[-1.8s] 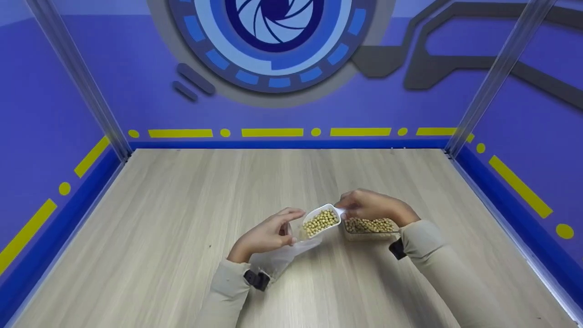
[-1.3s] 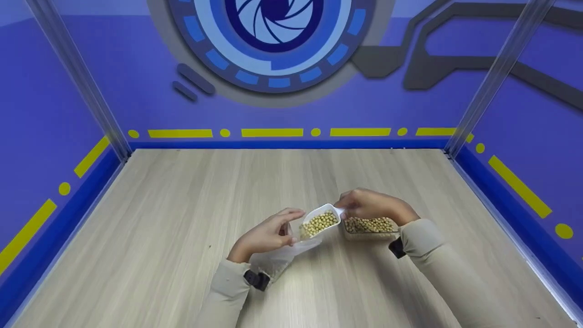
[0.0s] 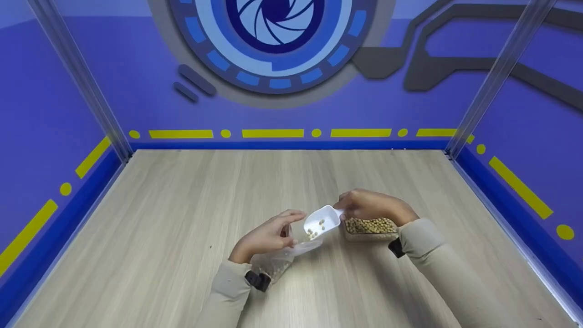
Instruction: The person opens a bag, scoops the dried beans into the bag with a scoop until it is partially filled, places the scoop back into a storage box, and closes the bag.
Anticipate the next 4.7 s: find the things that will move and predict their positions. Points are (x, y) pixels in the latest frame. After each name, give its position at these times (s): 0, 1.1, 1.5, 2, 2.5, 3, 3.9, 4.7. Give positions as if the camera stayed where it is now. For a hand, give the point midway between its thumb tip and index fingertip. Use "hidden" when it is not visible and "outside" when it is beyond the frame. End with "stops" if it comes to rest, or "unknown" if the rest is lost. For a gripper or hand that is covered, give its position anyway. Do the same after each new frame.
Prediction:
white plastic scoop: (323, 221) (328, 217) (353, 208) (379, 205) (389, 202) (389, 202) (382, 208) (383, 213)
right hand: (343, 221) (348, 216) (372, 209) (396, 206) (405, 202) (402, 200) (393, 206) (396, 216)

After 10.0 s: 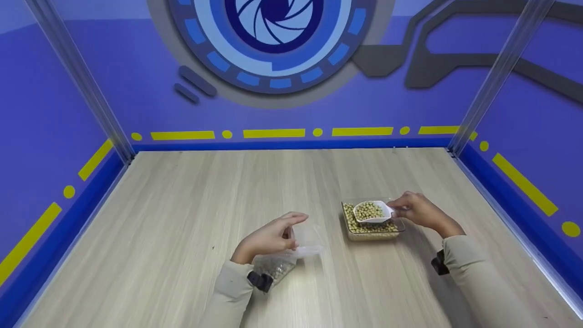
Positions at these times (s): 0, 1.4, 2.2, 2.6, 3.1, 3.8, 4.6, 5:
white plastic scoop: (373, 211) (362, 208) (337, 216) (330, 220) stops
right hand: (392, 214) (380, 209) (356, 215) (349, 218) stops

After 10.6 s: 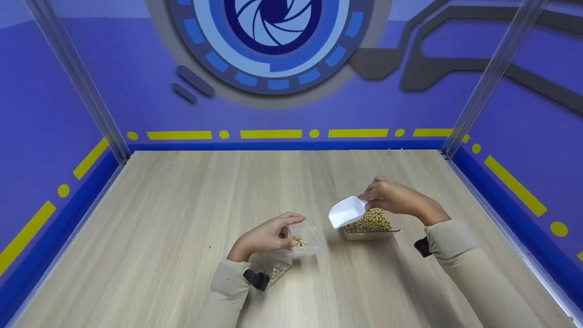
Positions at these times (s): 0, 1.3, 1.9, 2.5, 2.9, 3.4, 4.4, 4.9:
white plastic scoop: (348, 211) (390, 206) (392, 207) (390, 213) (388, 217) (385, 218) (374, 217) (367, 217)
right hand: (365, 208) (405, 203) (405, 203) (403, 209) (400, 214) (397, 216) (393, 222) (380, 222)

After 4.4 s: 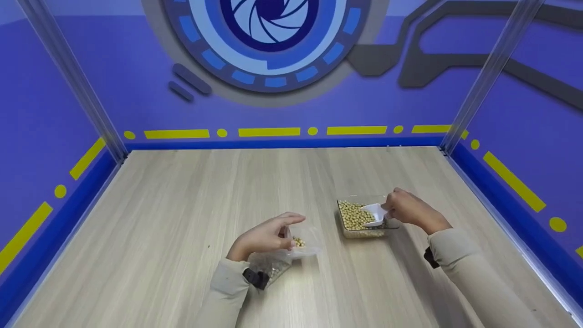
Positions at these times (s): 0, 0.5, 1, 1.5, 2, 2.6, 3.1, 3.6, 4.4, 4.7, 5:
white plastic scoop: (373, 214) (366, 215) (366, 214) (366, 214) (367, 213) (367, 214) (368, 213) (367, 212) (367, 209) (365, 207) (359, 206)
right hand: (392, 219) (379, 219) (382, 220) (381, 218) (381, 214) (381, 212) (383, 212) (383, 211) (384, 210) (382, 207) (376, 206)

